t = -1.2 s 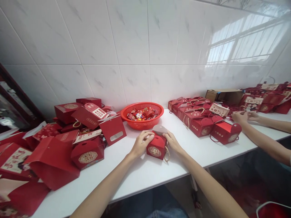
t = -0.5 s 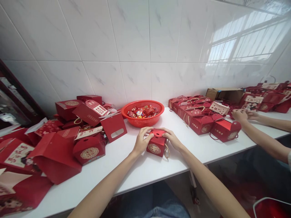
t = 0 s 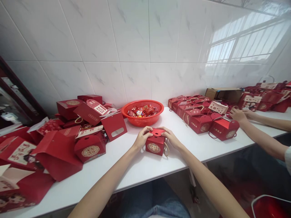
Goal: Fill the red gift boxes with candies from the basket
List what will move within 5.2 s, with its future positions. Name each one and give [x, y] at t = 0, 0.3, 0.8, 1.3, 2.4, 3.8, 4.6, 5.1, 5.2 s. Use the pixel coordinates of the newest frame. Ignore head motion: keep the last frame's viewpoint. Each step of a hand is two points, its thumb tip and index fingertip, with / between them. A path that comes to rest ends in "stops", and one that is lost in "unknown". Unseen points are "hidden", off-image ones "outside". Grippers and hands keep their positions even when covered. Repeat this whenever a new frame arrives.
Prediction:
red gift box with gold cord handles: [156, 142] [155, 143] [156, 143] [155, 143] [156, 142] [156, 135] [159, 130] [165, 132] [169, 131]
left hand: [153, 134]/[151, 132] [154, 134]/[151, 132] [154, 134]/[151, 132] [154, 135]/[151, 132] [151, 130]/[152, 130] [160, 115]/[161, 109] [163, 114]/[172, 108] [173, 117]/[181, 112] [177, 118]/[186, 113]
right hand: [161, 134]/[156, 130] [161, 134]/[156, 131] [161, 134]/[155, 131] [161, 134]/[155, 131] [163, 128]/[160, 126] [157, 116]/[151, 111] [160, 119]/[159, 114] [175, 130]/[184, 121] [178, 135]/[192, 124]

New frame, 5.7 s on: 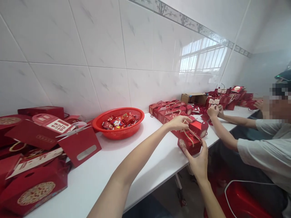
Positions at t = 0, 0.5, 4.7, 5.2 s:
right hand: [185, 146]/[200, 137] [192, 144]/[204, 138] unknown

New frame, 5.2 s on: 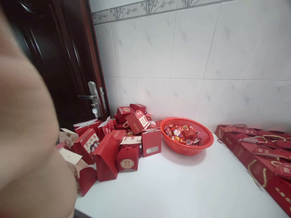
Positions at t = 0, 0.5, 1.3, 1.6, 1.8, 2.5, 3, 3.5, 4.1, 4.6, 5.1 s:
red gift box with dark red cord handles: [128, 157] [127, 156] [169, 175] [175, 171] [175, 171] [177, 177] [170, 176] [168, 177] [178, 177] stops

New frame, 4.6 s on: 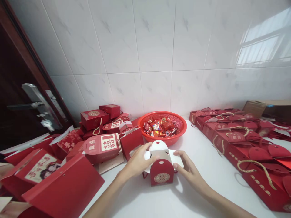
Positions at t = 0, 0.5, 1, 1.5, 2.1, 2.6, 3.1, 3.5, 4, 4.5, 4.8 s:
red gift box with dark red cord handles: [161, 168] [161, 169] [161, 169] [160, 165] [160, 160] stops
handful of wrapped candies: hidden hidden hidden hidden hidden hidden [169, 119] [168, 121] stops
left hand: [156, 157]/[153, 145] [160, 164]/[161, 151] [162, 166]/[158, 147] [162, 174]/[161, 150] [163, 170]/[156, 146] [159, 137]/[160, 134] [161, 140]/[166, 137] unknown
right hand: [175, 162]/[174, 156] [170, 156]/[167, 151] [169, 159]/[165, 146] [168, 165]/[164, 146] [169, 164]/[166, 142] [170, 119]/[169, 121] [170, 119]/[168, 120] [169, 120]/[168, 121] [168, 121]/[168, 122] [166, 121]/[167, 121] [166, 120]/[167, 121]

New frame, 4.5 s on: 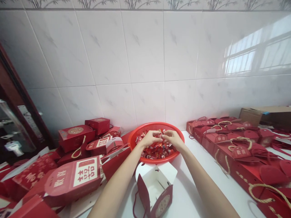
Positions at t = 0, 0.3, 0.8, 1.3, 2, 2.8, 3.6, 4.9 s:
left hand: [164, 141]/[164, 136] [163, 141]/[161, 137] [159, 137]/[163, 135] [156, 133]/[162, 133] [152, 138]/[157, 135] [159, 161]/[162, 157] [162, 160]/[162, 158] [163, 139]/[162, 142]

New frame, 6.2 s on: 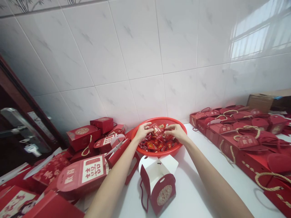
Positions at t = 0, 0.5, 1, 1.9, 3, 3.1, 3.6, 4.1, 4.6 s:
handful of wrapped candies: [161, 130] [159, 129] [161, 132] [164, 133] [164, 138] [164, 139] [166, 137] [164, 136] [165, 133]
left hand: [155, 129]/[153, 123] [153, 128]/[152, 129] [153, 134]/[157, 134] [153, 145]/[156, 138] [156, 129]/[157, 128] [156, 130]/[157, 128] [154, 127]/[155, 124] [157, 128]/[157, 123] [152, 132]/[154, 128]
right hand: [164, 133]/[164, 131] [164, 130]/[166, 129] [164, 130]/[166, 128] [167, 129]/[167, 128] [165, 133]/[166, 134] [165, 133]/[166, 134] [164, 132]/[166, 134] [160, 130]/[161, 132] [168, 124]/[171, 126]

